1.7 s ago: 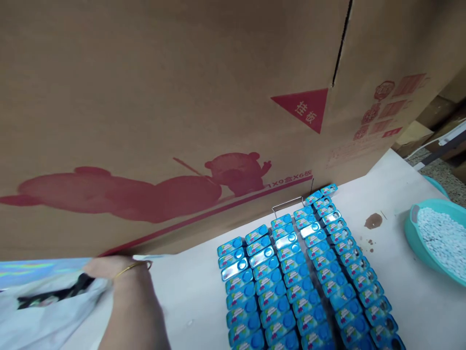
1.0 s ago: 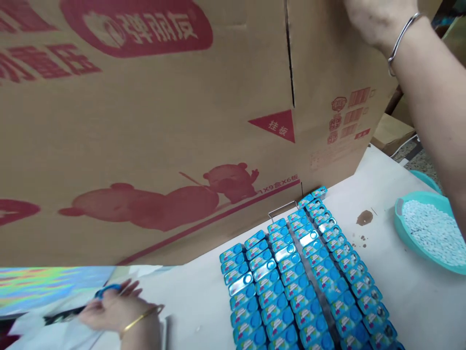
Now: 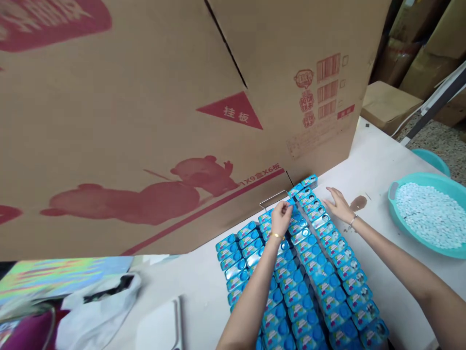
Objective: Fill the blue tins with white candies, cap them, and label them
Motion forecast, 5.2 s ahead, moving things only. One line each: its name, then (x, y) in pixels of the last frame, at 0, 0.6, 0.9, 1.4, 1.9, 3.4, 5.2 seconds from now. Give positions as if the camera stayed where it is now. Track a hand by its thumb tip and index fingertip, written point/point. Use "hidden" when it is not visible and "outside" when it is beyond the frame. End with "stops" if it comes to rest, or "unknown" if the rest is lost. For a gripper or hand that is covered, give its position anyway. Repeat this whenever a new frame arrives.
left hand: (292, 205)/(290, 208) (311, 178)/(309, 178) (317, 181)/(309, 183) (320, 185)/(315, 190) (306, 339)/outside outside unknown
right hand: (324, 201)/(325, 188) (312, 185)/(311, 178) (315, 187)/(315, 180) (325, 189)/(325, 178) (371, 243)/(369, 231) outside outside

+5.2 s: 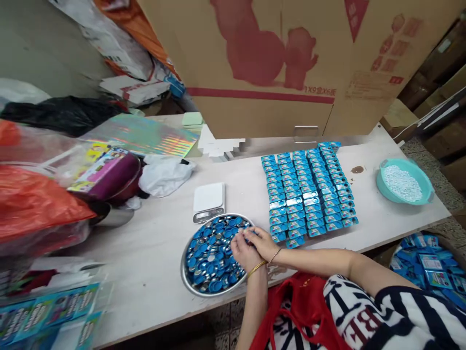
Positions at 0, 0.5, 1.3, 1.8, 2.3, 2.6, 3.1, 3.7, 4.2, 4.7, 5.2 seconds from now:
handful of blue round caps: (248, 239) (323, 202) (343, 201) (347, 191) (351, 173) (348, 168) (344, 167) (342, 164) (343, 164) (343, 171) (345, 167)
blue round cap: hidden hidden hidden (342, 178) (322, 146) stops

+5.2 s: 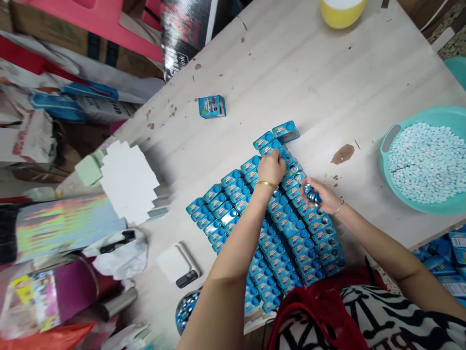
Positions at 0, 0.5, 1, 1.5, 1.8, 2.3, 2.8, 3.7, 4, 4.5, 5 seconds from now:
handful of blue round caps: (312, 194) (313, 195) (312, 203) (318, 201) (317, 200) (322, 207) (321, 208) (325, 214) (327, 208) (327, 209) (335, 209)
left hand: (279, 161)/(283, 160) (287, 159)/(280, 164) (299, 184)/(299, 186) (291, 169)/(288, 173) (294, 169)/(286, 175) (308, 187)/(306, 183) (298, 178)/(292, 183) (302, 187)/(298, 191) (304, 185)/(294, 189) (330, 218)/(319, 217) (308, 195)/(304, 192)
right hand: (307, 178)/(301, 183) (313, 172)/(305, 190) (307, 180)/(303, 198) (313, 183)/(305, 191) (311, 182)/(304, 193) (316, 187)/(310, 200) (315, 189)/(308, 197) (319, 195)/(316, 203) (323, 192)/(321, 197) (331, 192)/(327, 196) (336, 201)/(338, 200)

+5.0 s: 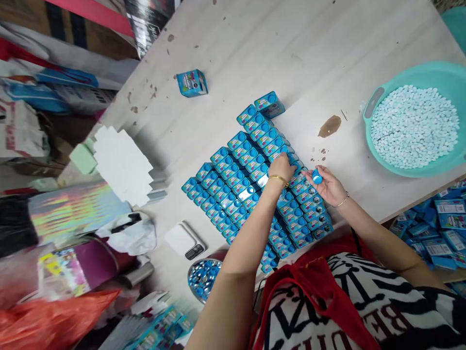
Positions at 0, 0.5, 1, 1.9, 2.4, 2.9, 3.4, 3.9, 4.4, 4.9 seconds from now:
handful of blue round caps: (317, 177) (317, 183) (315, 195) (322, 198) (325, 199) (323, 203) (330, 207) (325, 211) (333, 215) (334, 217)
left hand: (294, 168)/(290, 166) (307, 179)/(306, 176) (304, 186)/(304, 186) (316, 192)/(314, 193) (307, 181)/(301, 182) (322, 201)/(320, 199) (310, 191)/(306, 194) (318, 196)/(315, 197) (317, 206)/(316, 207) (318, 197)/(312, 201)
right hand: (317, 168)/(320, 168) (316, 172)/(317, 171) (314, 189)/(315, 187) (322, 191)/(323, 190) (327, 190)/(325, 193) (323, 198)/(323, 200) (331, 202)/(328, 201) (326, 207)/(327, 206) (333, 209)/(333, 209) (335, 211)/(334, 212)

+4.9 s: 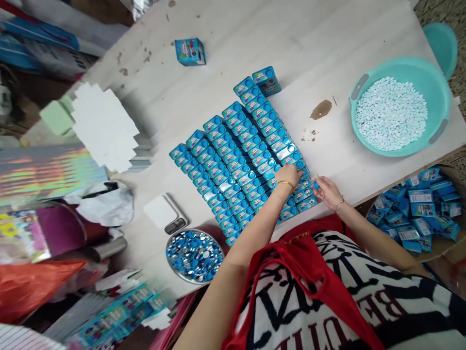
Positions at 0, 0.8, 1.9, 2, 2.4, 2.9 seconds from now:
left hand: (304, 172)/(297, 176) (304, 184)/(304, 184) (306, 192)/(305, 194) (307, 191)/(303, 193) (309, 189)/(302, 189) (202, 257)/(202, 248)
right hand: (317, 176)/(316, 182) (316, 185)/(314, 191) (317, 193)/(320, 189) (322, 193)/(324, 189) (313, 197)/(317, 194) (296, 217)/(304, 210)

